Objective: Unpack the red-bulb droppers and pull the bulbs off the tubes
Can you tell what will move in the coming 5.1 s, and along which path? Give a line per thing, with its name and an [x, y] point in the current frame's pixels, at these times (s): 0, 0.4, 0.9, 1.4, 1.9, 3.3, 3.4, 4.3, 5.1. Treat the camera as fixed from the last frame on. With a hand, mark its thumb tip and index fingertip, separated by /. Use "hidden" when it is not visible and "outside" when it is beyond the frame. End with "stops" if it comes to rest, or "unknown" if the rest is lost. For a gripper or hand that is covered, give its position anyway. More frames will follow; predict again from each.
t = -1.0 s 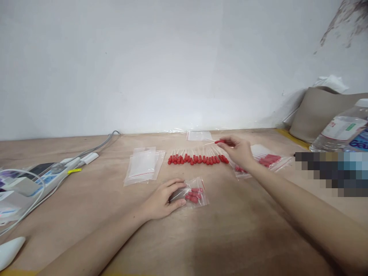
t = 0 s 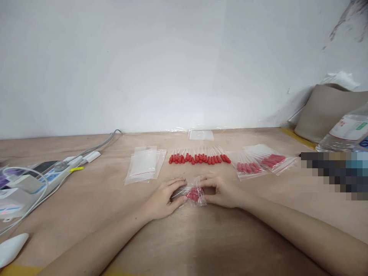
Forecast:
clear zip bag: [189, 195] [188, 194] [190, 194] [189, 195] hidden [184, 205] [178, 194] [144, 161] [140, 161]
bunch of red-bulb droppers: [191, 195] [194, 193] [196, 191] [206, 181] [213, 137] hidden hidden hidden hidden
right hand: [201, 202]/[195, 195] [201, 198]/[196, 192] [202, 202]/[200, 191] [209, 186]/[206, 178] [212, 139]/[213, 135] [201, 172]/[201, 175] [200, 161]/[198, 162] [182, 158]/[181, 155] [250, 171]/[253, 175]

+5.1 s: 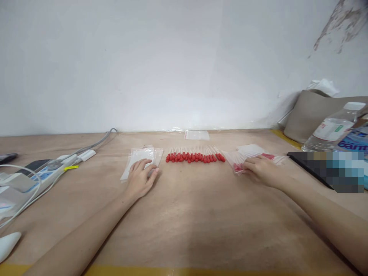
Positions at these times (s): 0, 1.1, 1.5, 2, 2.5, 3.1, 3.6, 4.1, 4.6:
clear zip bag: [239, 162] [170, 197] [171, 198] [173, 198] [175, 199] [175, 189] [182, 187] [183, 185] [185, 185]
bunch of red-bulb droppers: hidden hidden hidden hidden hidden hidden hidden [186, 184] [197, 175]
left hand: [157, 170]/[157, 169] [183, 179]/[191, 174] [187, 178]/[192, 182] [186, 177]/[189, 181] [191, 184]/[192, 186] [180, 173]/[186, 175] [182, 196]/[183, 173] [184, 196]/[184, 174] [185, 196]/[185, 177]
right hand: [243, 170]/[245, 173] [197, 185]/[192, 185] [196, 185]/[193, 188] [199, 182]/[193, 185] [195, 185]/[195, 189] [198, 190]/[194, 190] [189, 192]/[186, 184] [190, 188]/[190, 182] [202, 175]/[204, 169]

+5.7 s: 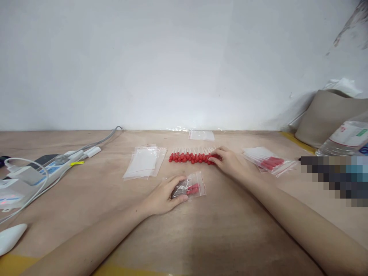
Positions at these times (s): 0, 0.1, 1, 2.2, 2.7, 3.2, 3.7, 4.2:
clear zip bag: [186, 187] [186, 187] [187, 189] [183, 185] [182, 184] [182, 184] stops
bunch of red-bulb droppers: [190, 190] [190, 190] [190, 190] [224, 147] [223, 151] [220, 153] [233, 145] [227, 143]
left hand: [187, 197]/[189, 179] [187, 197]/[188, 179] [188, 202]/[189, 178] [191, 207]/[201, 190] unknown
right hand: [212, 157]/[211, 157] [214, 155]/[213, 156] [201, 187]/[199, 185] [228, 151]/[224, 146] [225, 153]/[223, 152] [217, 155]/[217, 153] [238, 149]/[235, 144] [232, 145]/[232, 145]

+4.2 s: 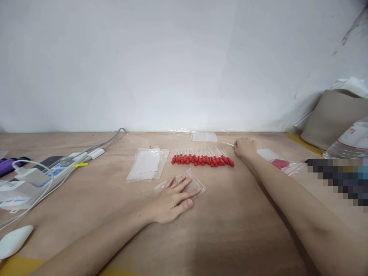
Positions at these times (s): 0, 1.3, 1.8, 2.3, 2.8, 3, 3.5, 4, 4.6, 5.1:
clear zip bag: [183, 186] [185, 195] [139, 165] [137, 172] stops
clear zip bag: [281, 163] [281, 163] [266, 159] [200, 187] [195, 194] [195, 194] [192, 196] [191, 198] [190, 193] [189, 191]
left hand: [193, 203]/[201, 190] [183, 177]/[178, 168] [140, 154]/[135, 146] [196, 178]/[201, 170] [195, 197]/[202, 184] [203, 190]/[211, 182] [201, 190]/[210, 191] [202, 193]/[198, 195] [189, 199]/[191, 177] [189, 204]/[190, 178]
right hand: [236, 146]/[235, 147] [234, 159]/[233, 157] [268, 159]/[266, 158] [196, 199]/[186, 193] [213, 183]/[214, 186] [213, 189]/[208, 189] [209, 195]/[205, 197] [210, 191]/[210, 196] [204, 191]/[196, 191] [195, 190]/[194, 185]

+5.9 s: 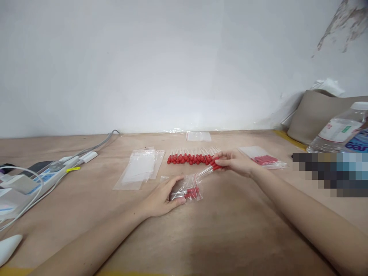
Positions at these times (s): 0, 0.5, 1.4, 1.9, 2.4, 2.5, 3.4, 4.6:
clear zip bag: [183, 189] [183, 189] [183, 190] [184, 188] [186, 190] [186, 191] [181, 193] [151, 164]
bunch of red-bulb droppers: [209, 168] [205, 149] hidden hidden hidden hidden hidden hidden
bunch of red-bulb droppers: [187, 194] [187, 194] [189, 193] [200, 179] [221, 145] [214, 149] [211, 153] hidden
left hand: [184, 200]/[185, 178] [184, 200]/[185, 178] [187, 200]/[187, 177] [186, 199]/[188, 177] [186, 203]/[193, 185] [186, 197]/[190, 182] [177, 183]/[175, 179] [147, 158]/[141, 158]
right hand: [215, 162]/[215, 159] [206, 149]/[202, 147] [196, 200]/[194, 196] [206, 177]/[205, 174] [224, 147]/[219, 144] [219, 152]/[213, 149] [211, 153]/[208, 152] [266, 146]/[266, 144]

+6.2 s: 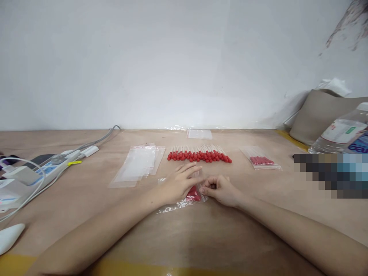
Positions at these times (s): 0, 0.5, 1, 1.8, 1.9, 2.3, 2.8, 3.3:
clear zip bag: [184, 196] [184, 199] [184, 197] [184, 196] [183, 200] [188, 197] [189, 194] [191, 193]
left hand: [196, 186]/[205, 180] [198, 188]/[199, 187] [195, 182]/[195, 185] [190, 181]/[193, 184] [189, 179]/[195, 181] [188, 202]/[190, 182] stops
right hand: [199, 190]/[203, 195] [199, 190]/[206, 196] [207, 185]/[199, 182] [208, 185]/[205, 190] [209, 189]/[206, 192] [199, 186]/[194, 187] [193, 195]/[192, 188] [200, 187]/[192, 183]

